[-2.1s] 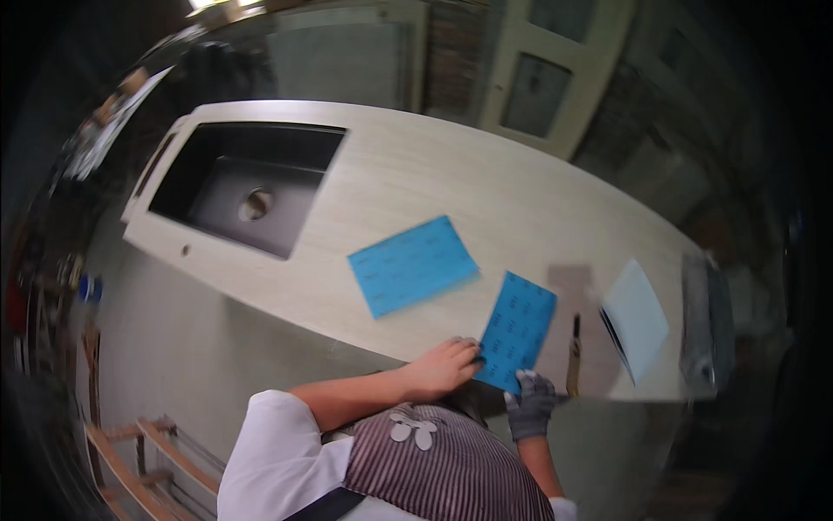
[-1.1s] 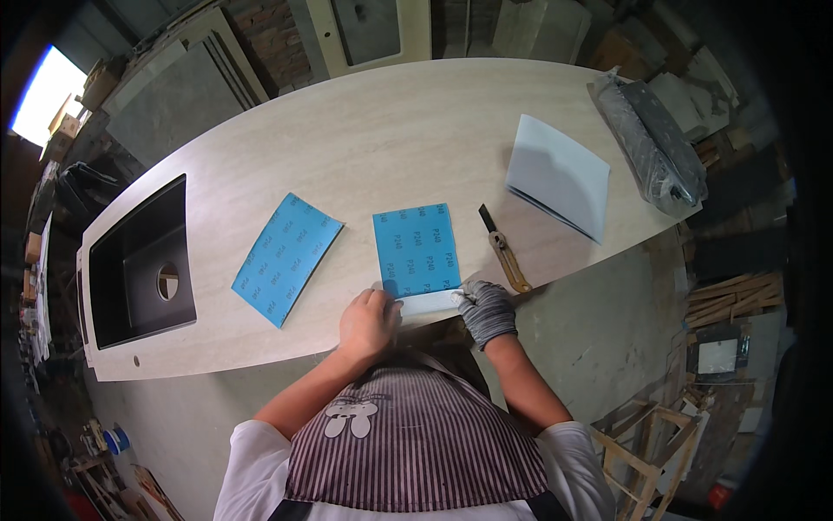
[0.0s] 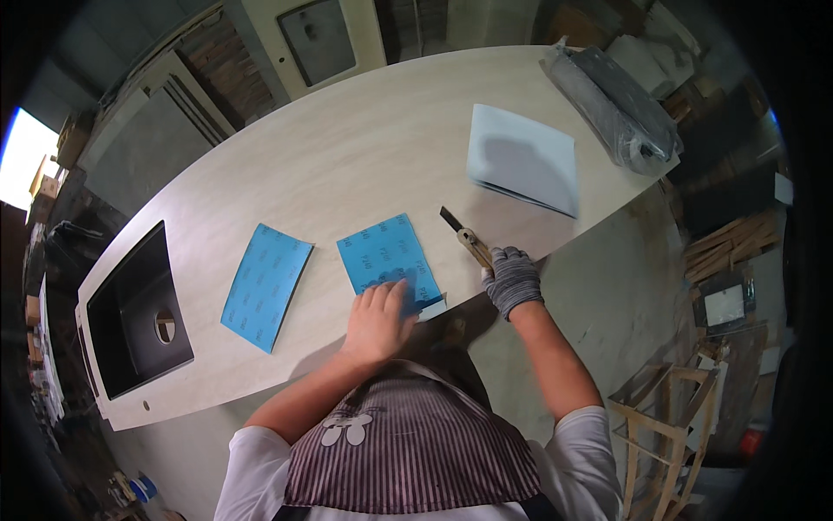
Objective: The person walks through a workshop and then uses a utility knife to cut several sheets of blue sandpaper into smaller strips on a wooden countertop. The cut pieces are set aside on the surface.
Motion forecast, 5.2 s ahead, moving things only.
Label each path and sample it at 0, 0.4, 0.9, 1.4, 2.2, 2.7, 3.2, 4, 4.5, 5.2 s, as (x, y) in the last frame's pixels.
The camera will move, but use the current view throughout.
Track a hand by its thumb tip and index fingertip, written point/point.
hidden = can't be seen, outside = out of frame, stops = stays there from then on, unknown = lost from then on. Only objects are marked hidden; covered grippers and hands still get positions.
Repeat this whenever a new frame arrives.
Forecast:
yellow utility knife: (474, 244) (484, 261) (477, 311) (474, 318) (436, 354) (473, 225) (473, 228) (473, 228) (473, 228) (479, 277)
white sandpaper strip: hidden hidden hidden hidden (428, 310) (420, 317) (307, 318) stops
left hand: (412, 321)/(407, 288) (411, 328)/(409, 308) (403, 318)/(432, 305) (403, 319)/(429, 302) (408, 320)/(428, 294) (405, 333)/(401, 307) (382, 349)/(378, 321) (383, 325)/(377, 305) (421, 355)/(419, 307) (401, 318)/(412, 288)
right hand: (485, 269)/(495, 252) (501, 276)/(500, 282) (486, 318)/(485, 312) (481, 327)/(476, 309) (449, 357)/(441, 337) (479, 268)/(485, 243) (439, 322)/(430, 303) (431, 293)/(436, 282) (434, 292)/(447, 272) (489, 289)/(484, 290)

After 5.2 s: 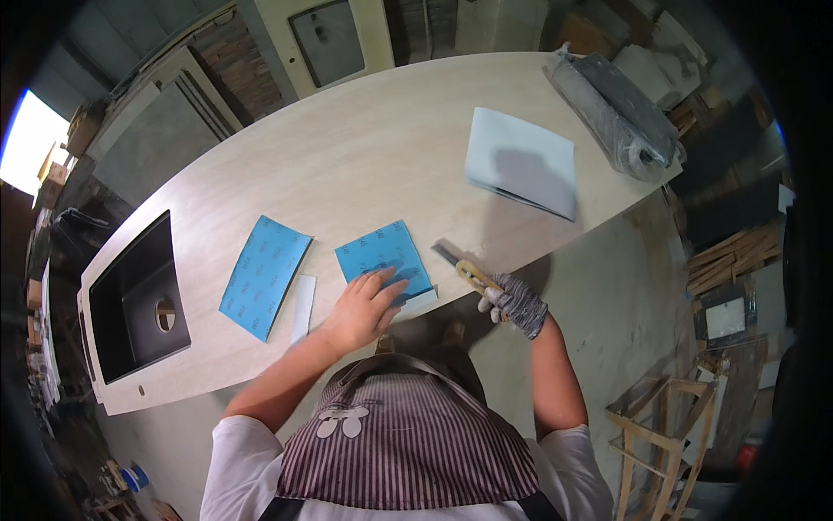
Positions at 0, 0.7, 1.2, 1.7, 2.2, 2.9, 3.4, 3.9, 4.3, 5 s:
yellow utility knife: (474, 275) (464, 318) (407, 348) (467, 238) (454, 235) stops
white sandpaper strip: hidden hidden (419, 309) (420, 308) (371, 309) (301, 310) stops
right hand: (484, 287)/(478, 289) (472, 320)/(481, 330) (419, 349)/(423, 352) (474, 263)/(478, 240) (429, 320)/(413, 285) (439, 308)/(435, 297) (421, 275)/(431, 271) (419, 273)/(437, 270) (432, 286)/(428, 273) (468, 256)/(472, 238)

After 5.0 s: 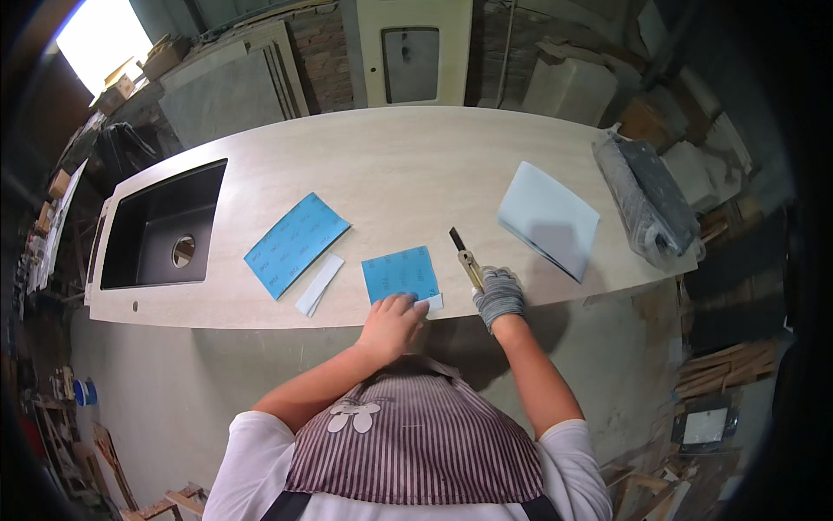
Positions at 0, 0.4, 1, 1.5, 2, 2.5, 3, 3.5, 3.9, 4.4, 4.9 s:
blue sandpaper sheet: (401, 277) (401, 280) (402, 282) (402, 282) (402, 283) (398, 284) (404, 285) (401, 295) (403, 297) (400, 287) (400, 289)
yellow utility knife: (470, 264) (479, 296) (467, 328) (435, 335) (423, 337) (390, 346) (477, 261) (468, 273) stops
white sandpaper strip: hidden hidden hidden hidden hidden (411, 317) (421, 318) (392, 320) (319, 286) stops
left hand: (415, 330)/(419, 296) (405, 320)/(410, 300) (403, 314)/(422, 302) unknown
right hand: (478, 289)/(486, 275) (490, 313)/(488, 311) (475, 333)/(477, 336) (442, 339)/(445, 340) (431, 343)/(434, 345) (397, 355)/(398, 352) (486, 282)/(487, 273) (430, 341)/(421, 301) (433, 333)/(426, 309) (429, 307)/(433, 301) (428, 309)/(438, 294)

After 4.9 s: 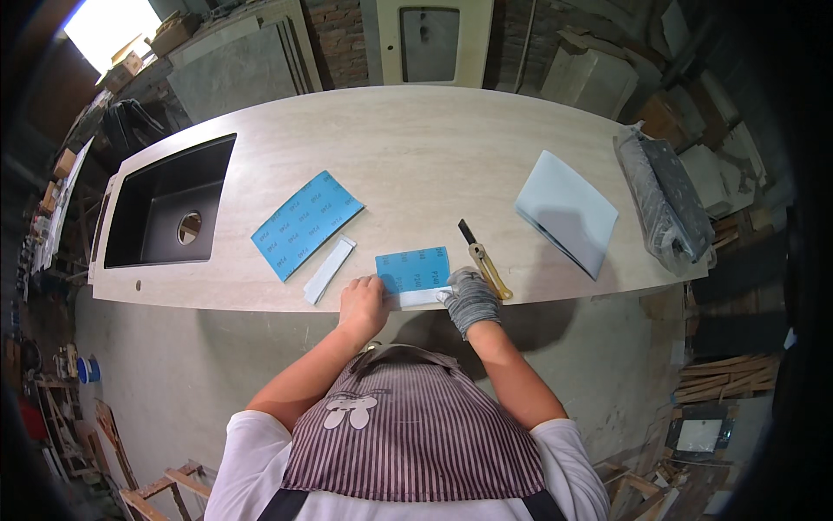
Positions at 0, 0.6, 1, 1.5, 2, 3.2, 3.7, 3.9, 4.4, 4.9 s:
yellow utility knife: (484, 260) (480, 259) (487, 272) (477, 316) (439, 325) (503, 260) stops
white sandpaper strip: hidden hidden hidden hidden hidden (425, 308) (333, 267) stops
left hand: (387, 299)/(381, 286) (417, 340)/(430, 301) (413, 311)/(430, 285) (415, 301)/(436, 293) (418, 303)/(436, 295) (403, 317)/(407, 302) (393, 324)/(395, 305) (387, 318)/(389, 310) (386, 300)/(381, 298) (404, 316)/(409, 286)
right hand: (441, 295)/(452, 280) (484, 277)/(497, 263) (497, 283)/(494, 289) (485, 321)/(484, 326) (445, 330)/(446, 333) (439, 310)/(439, 281) (445, 312)/(440, 298) (447, 315)/(445, 301) (442, 296)/(444, 288) (442, 290)/(450, 282)

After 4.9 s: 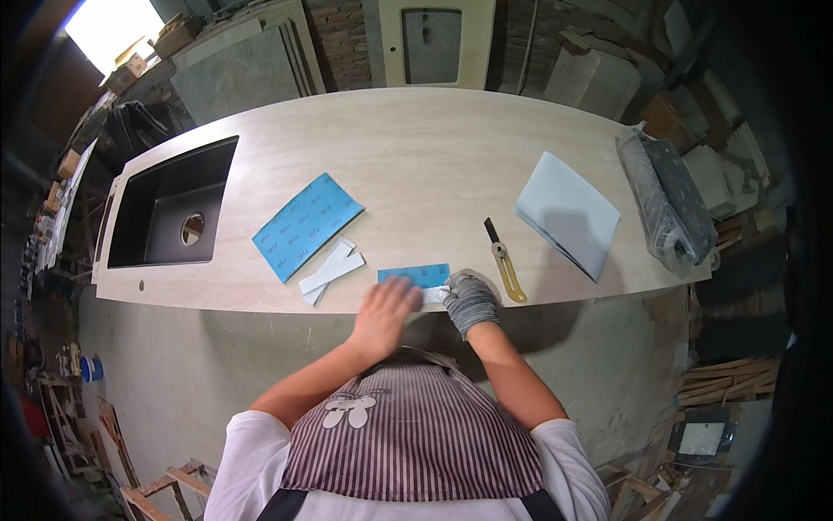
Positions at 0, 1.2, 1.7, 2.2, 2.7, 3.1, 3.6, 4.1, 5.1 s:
blue sandpaper sheet: (415, 280) (425, 282) (424, 279) (424, 284) (425, 283) (426, 282) (434, 273) (430, 281) (428, 299)
yellow utility knife: (504, 263) (488, 302) (480, 318) (450, 325) (445, 327) (422, 331) (498, 258) stops
white sandpaper strip: hidden hidden hidden hidden hidden (437, 305) (442, 295) (443, 304) (344, 271)
left hand: (405, 318)/(410, 289) (415, 309)/(434, 286) (415, 303)/(438, 298) (415, 303)/(438, 298) unknown
right hand: (443, 292)/(451, 285) (491, 311)/(490, 315) (484, 326)/(487, 331) (454, 331)/(458, 335) (450, 332)/(452, 336) (425, 339)/(428, 339) (499, 284)/(503, 268) (457, 289)/(454, 270) (455, 321)/(453, 306)

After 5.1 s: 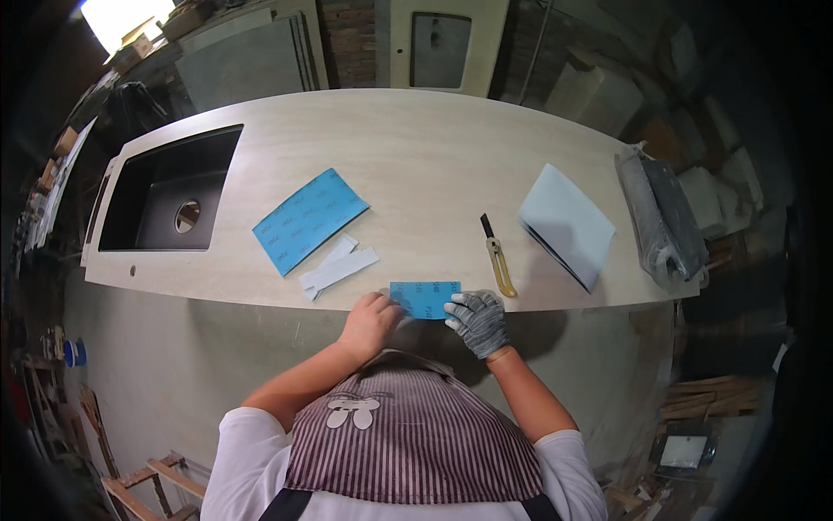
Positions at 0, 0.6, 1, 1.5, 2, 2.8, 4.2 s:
yellow utility knife: (498, 258) (498, 258) (498, 258) (498, 258) (510, 251) (473, 322) (491, 269)
left hand: (397, 319)/(400, 310) (397, 303)/(390, 300) (413, 325)/(430, 294) (427, 340)/(439, 303) (439, 314)/(449, 292) (413, 315)/(444, 305) (413, 315)/(421, 296)
right hand: (449, 323)/(449, 307) (449, 297)/(459, 296) (448, 298)/(460, 296) (470, 293)/(483, 282) (510, 270)/(519, 265) (480, 332)/(479, 336) (491, 284)/(496, 272)

